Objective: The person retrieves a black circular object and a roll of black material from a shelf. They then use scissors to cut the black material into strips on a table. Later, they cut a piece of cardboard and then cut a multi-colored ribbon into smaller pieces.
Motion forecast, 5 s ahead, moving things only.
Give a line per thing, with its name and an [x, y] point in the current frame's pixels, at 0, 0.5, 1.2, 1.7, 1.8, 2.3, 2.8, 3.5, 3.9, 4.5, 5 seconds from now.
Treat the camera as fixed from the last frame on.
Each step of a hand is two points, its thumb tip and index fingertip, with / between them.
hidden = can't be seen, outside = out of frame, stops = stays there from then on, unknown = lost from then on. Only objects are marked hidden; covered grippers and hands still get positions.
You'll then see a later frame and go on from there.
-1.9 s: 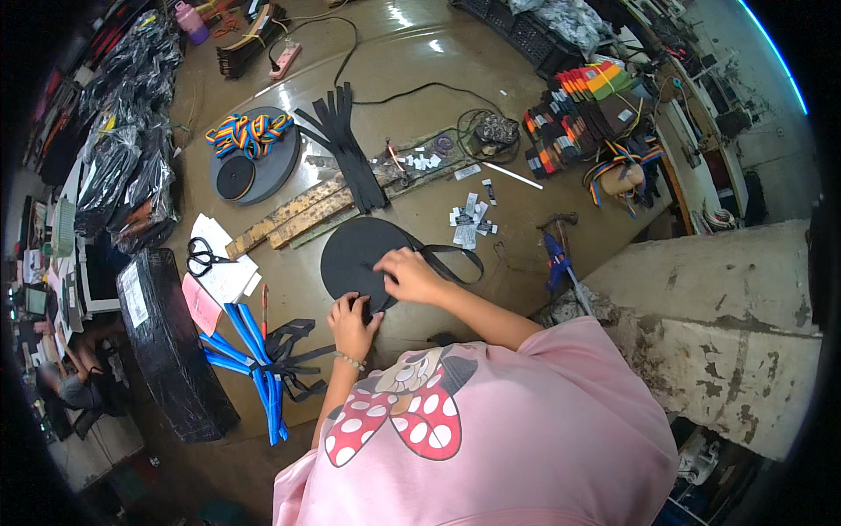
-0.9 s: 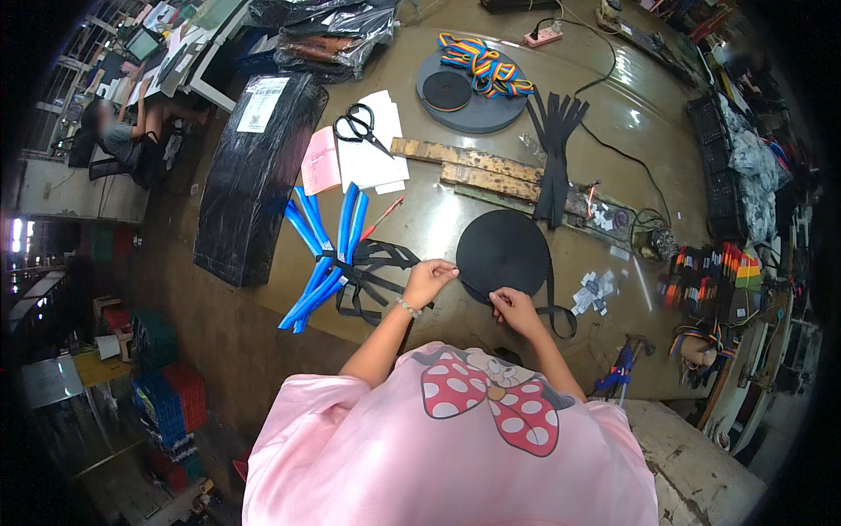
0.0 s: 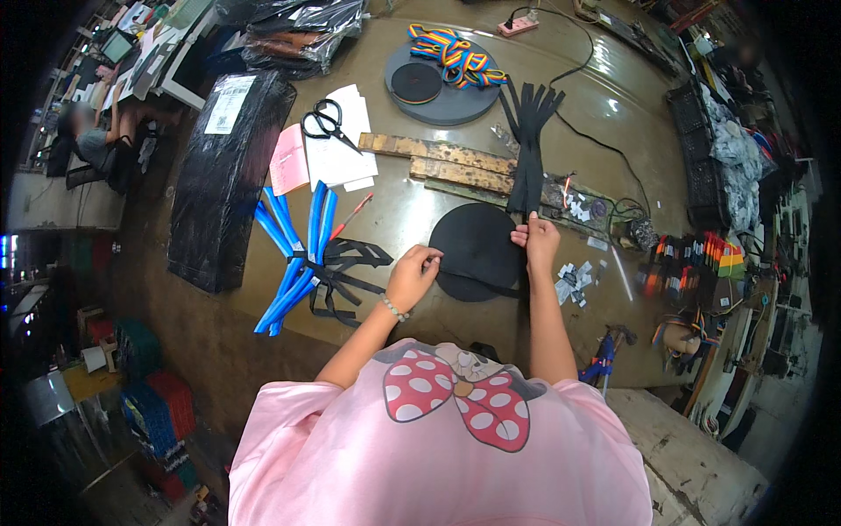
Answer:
cut black webbing strip: hidden hidden hidden hidden hidden hidden hidden [538, 250] [469, 202] [501, 178] [484, 180]
left hand: [436, 260]/[439, 255] [471, 250]/[472, 236] [341, 190]/[333, 162] [345, 196]/[337, 178] [343, 197]/[336, 179] [342, 196]/[336, 180] [471, 251]/[481, 239] [527, 254]/[544, 238] [402, 168]/[402, 171] [411, 162]/[405, 169] [406, 160]/[399, 165]
right hand: [534, 211]/[526, 222] [538, 198]/[537, 214] [506, 247]/[504, 247] [508, 247]/[507, 247] [508, 248]/[507, 247] [533, 222]/[521, 224] [542, 218]/[532, 216] [527, 255]/[554, 247] [543, 234]/[544, 240] [594, 193]/[590, 201] [564, 203]/[565, 208]

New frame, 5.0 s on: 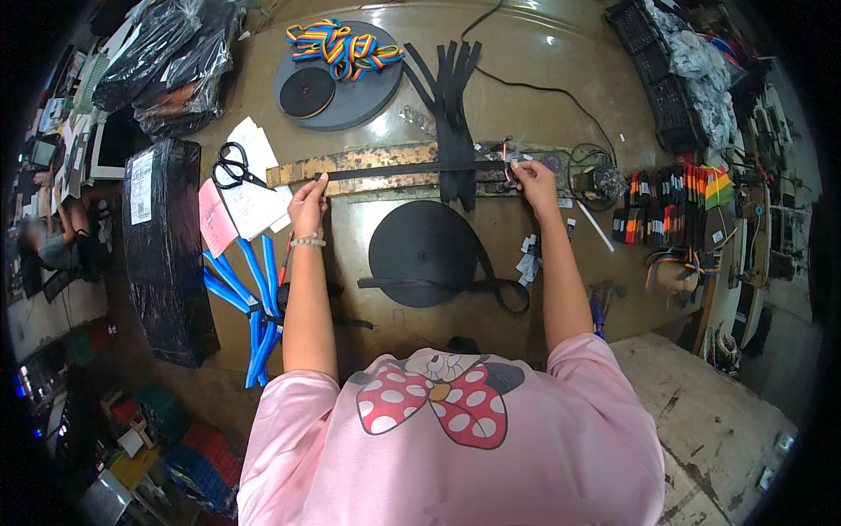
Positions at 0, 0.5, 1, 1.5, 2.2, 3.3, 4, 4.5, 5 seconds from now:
large roll of black webbing: [423, 254] [423, 254] [423, 254] [423, 254] [423, 254] [423, 254] [422, 253] [434, 289] [429, 365]
cut black webbing strip: [414, 168] [341, 216] [370, 235] [355, 265] [339, 255] [296, 233] [352, 168] stops
cut black webbing strip: hidden hidden [408, 163] [416, 193] [426, 167] [301, 238] [356, 168] stops
left hand: [324, 177]/[320, 183] [232, 214]/[236, 206] [396, 226]/[382, 186] [325, 183]/[322, 187] [320, 174]/[319, 182] [197, 142]/[219, 154] [382, 245]/[367, 239] [420, 290]/[402, 270] [436, 358]/[417, 333]
right hand: [512, 165]/[515, 169] [451, 203]/[442, 191] [400, 227]/[399, 185] [505, 200]/[508, 202] [530, 165]/[529, 169] [341, 277]/[342, 282] [471, 241]/[476, 241] [486, 229]/[487, 227] [479, 296]/[482, 258]

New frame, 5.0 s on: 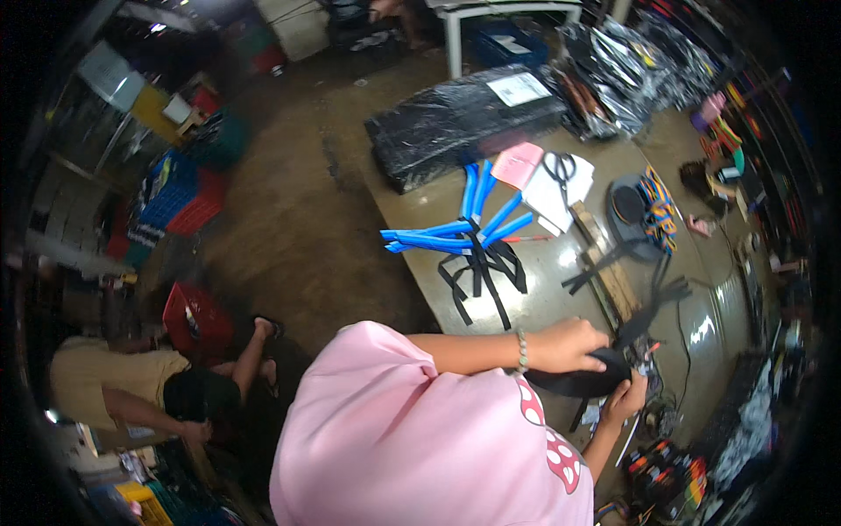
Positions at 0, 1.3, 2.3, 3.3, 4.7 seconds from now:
large roll of black webbing: [582, 372] [615, 404] [624, 415] [606, 366] [595, 363]
left hand: [600, 370]/[595, 352] [584, 365]/[594, 352] [602, 400]/[614, 385] [572, 356]/[594, 354] [567, 366]/[575, 362]
right hand: [622, 373]/[627, 364] [625, 421]/[642, 403] [635, 396]/[626, 408] [655, 421]/[656, 423] [586, 368]/[587, 366]

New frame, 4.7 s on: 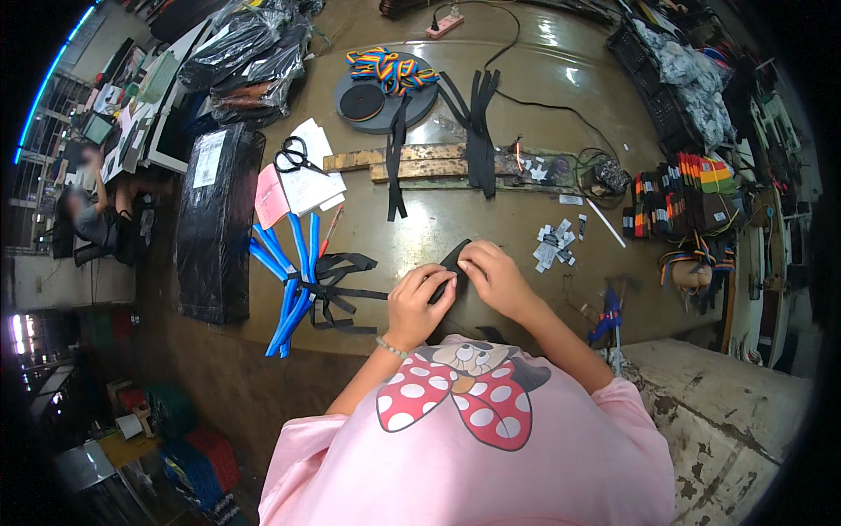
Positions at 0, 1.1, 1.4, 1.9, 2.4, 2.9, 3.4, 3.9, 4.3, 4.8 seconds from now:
large roll of black webbing: [449, 270] [364, 161] [356, 79] [325, 87] [325, 87] [325, 87] [325, 87] [325, 87] hidden hidden
left hand: [450, 284]/[449, 276] [322, 163]/[336, 165] [344, 100]/[356, 104] [369, 258]/[378, 262] [401, 271]/[405, 269] [407, 324]/[408, 321] [535, 252]/[535, 246] [712, 239]/[721, 201] [684, 224]/[697, 195] [666, 226]/[684, 197]
right hand: [466, 264]/[465, 261] [489, 301]/[488, 293] [529, 331]/[529, 327] [593, 320]/[602, 319] [528, 305]/[535, 316] [701, 174]/[725, 174] [705, 179]/[705, 186] [714, 206]/[713, 207] [709, 187]/[710, 196] [704, 209]/[708, 200]

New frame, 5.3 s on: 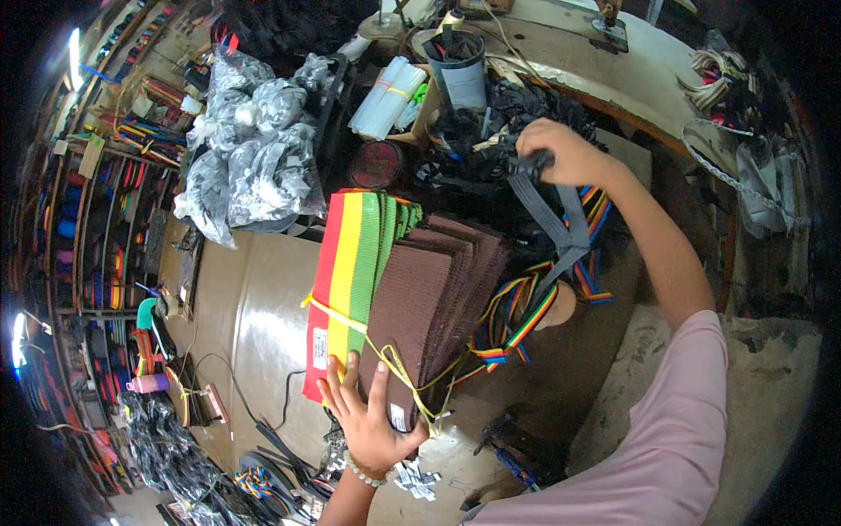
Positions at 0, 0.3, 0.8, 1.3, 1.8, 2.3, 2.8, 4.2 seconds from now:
grey webbing strap bundle: [555, 213] [592, 233] [582, 267] [582, 267] [582, 267] [582, 267] [582, 267] hidden
tangled bunch of black straps: [515, 125] [515, 125] [515, 125] [571, 168] [594, 172] [586, 181] [574, 164] [574, 164]
left hand: [423, 417]/[382, 363] [415, 417]/[369, 365] [413, 423]/[362, 369] [419, 429]/[364, 373] [416, 436]/[356, 377] [419, 432]/[360, 374] [420, 428]/[371, 373] [429, 436]/[387, 384]
right hand: [542, 173]/[524, 154] [565, 176]/[552, 153] [478, 198]/[457, 146] [582, 144]/[581, 135] [620, 157]/[617, 161] [635, 158]/[634, 163] [462, 183]/[462, 160] [439, 223]/[406, 222]

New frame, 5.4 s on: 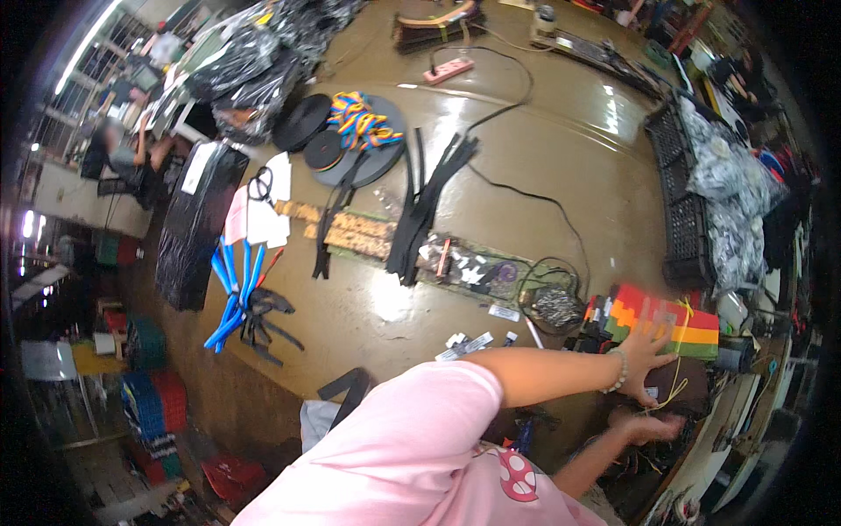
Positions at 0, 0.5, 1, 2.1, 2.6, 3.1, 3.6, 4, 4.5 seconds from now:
black scissors: [263, 188] [263, 188] [282, 182] [260, 383] [219, 401] [243, 432] hidden hidden hidden
left hand: [650, 407]/[676, 354] [524, 236]/[526, 218] [295, 192]/[290, 197] [265, 408]/[282, 409] [229, 416]/[231, 415] [244, 443]/[250, 443] [233, 429]/[239, 429] [204, 405]/[210, 407] [171, 393]/[175, 395]
right hand: [680, 422]/[678, 416] [641, 365]/[641, 363] [572, 287]/[585, 280] [268, 393]/[248, 388] [220, 410]/[212, 405] [242, 430]/[247, 429] [239, 415]/[243, 413] [200, 402]/[204, 401] [166, 394]/[170, 393]

